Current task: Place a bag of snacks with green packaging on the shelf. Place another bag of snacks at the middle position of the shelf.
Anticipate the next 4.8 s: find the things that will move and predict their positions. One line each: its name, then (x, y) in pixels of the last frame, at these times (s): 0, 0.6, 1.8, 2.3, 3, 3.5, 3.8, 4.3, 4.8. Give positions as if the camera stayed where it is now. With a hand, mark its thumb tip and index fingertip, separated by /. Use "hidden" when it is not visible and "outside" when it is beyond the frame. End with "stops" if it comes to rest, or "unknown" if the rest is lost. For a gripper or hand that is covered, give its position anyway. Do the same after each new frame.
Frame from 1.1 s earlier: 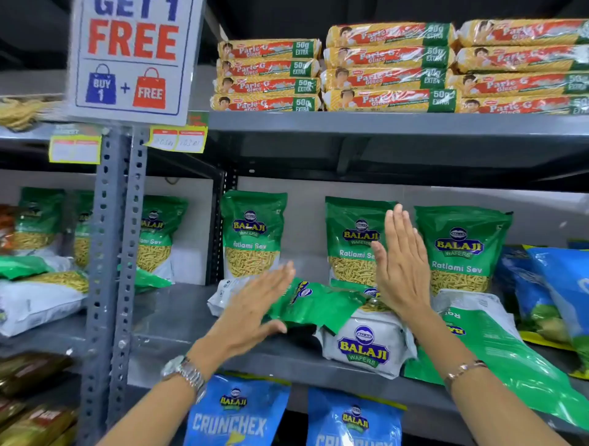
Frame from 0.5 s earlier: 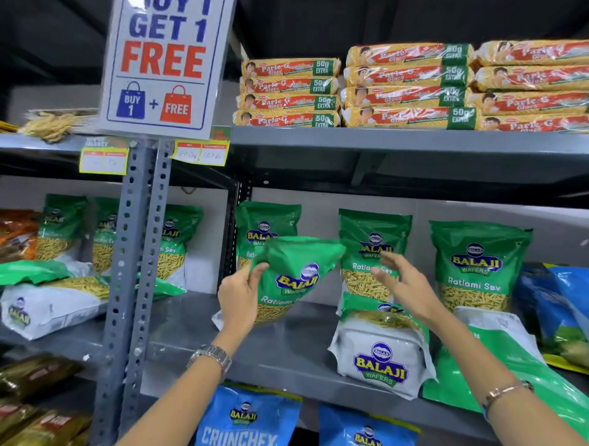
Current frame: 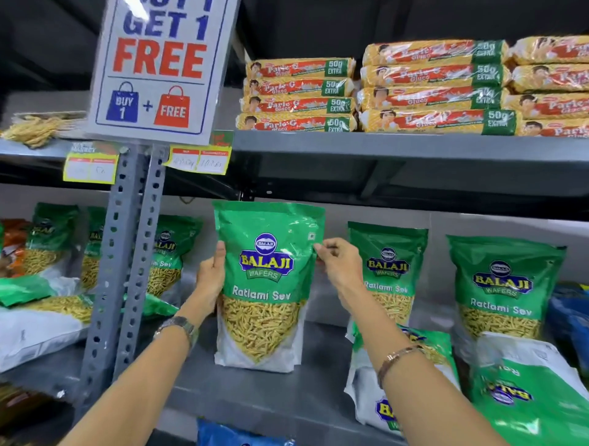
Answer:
green Balaji Ratlami Sev bag: (405, 375) (405, 375) (405, 375) (402, 364) (406, 309) (404, 308) (402, 305) (405, 310) (408, 314)
left hand: (221, 242)/(219, 268) (230, 279)/(229, 282) (373, 322)/(355, 318) (383, 327)/(371, 330) (361, 244)/(333, 234) (349, 207)/(346, 211) (374, 262)/(348, 263) (396, 338)/(372, 316) (407, 352)/(336, 297)
right hand: (315, 244)/(316, 248) (269, 295)/(294, 275) (387, 332)/(412, 294) (413, 371)/(432, 333) (399, 384)/(426, 329) (398, 381)/(435, 324) (401, 381)/(432, 338) (410, 373)/(431, 343) (430, 373)/(451, 336)

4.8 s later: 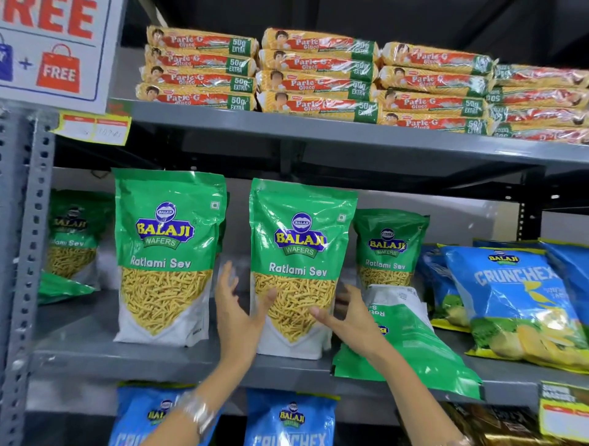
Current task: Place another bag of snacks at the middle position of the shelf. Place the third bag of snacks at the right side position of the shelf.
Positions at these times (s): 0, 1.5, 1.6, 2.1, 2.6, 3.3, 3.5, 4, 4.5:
green Balaji Ratlami Sev bag: (405, 342) (401, 274) (401, 274) (401, 273) (415, 275) (428, 277) stops
left hand: (284, 294)/(240, 260) (385, 312)/(362, 299) (383, 312)/(362, 298) (381, 310)/(360, 296) (391, 325)/(368, 308) (413, 337)/(378, 302) (399, 316)/(368, 280) (279, 323)/(260, 295) (283, 328)/(264, 294)
right hand: (309, 311)/(337, 286) (441, 247)/(438, 251) (439, 251)/(431, 256) (413, 288)/(415, 284) (422, 327)/(432, 308) (446, 350)/(446, 320) (450, 309)/(484, 292) (294, 330)/(322, 301) (302, 334)/(328, 304)

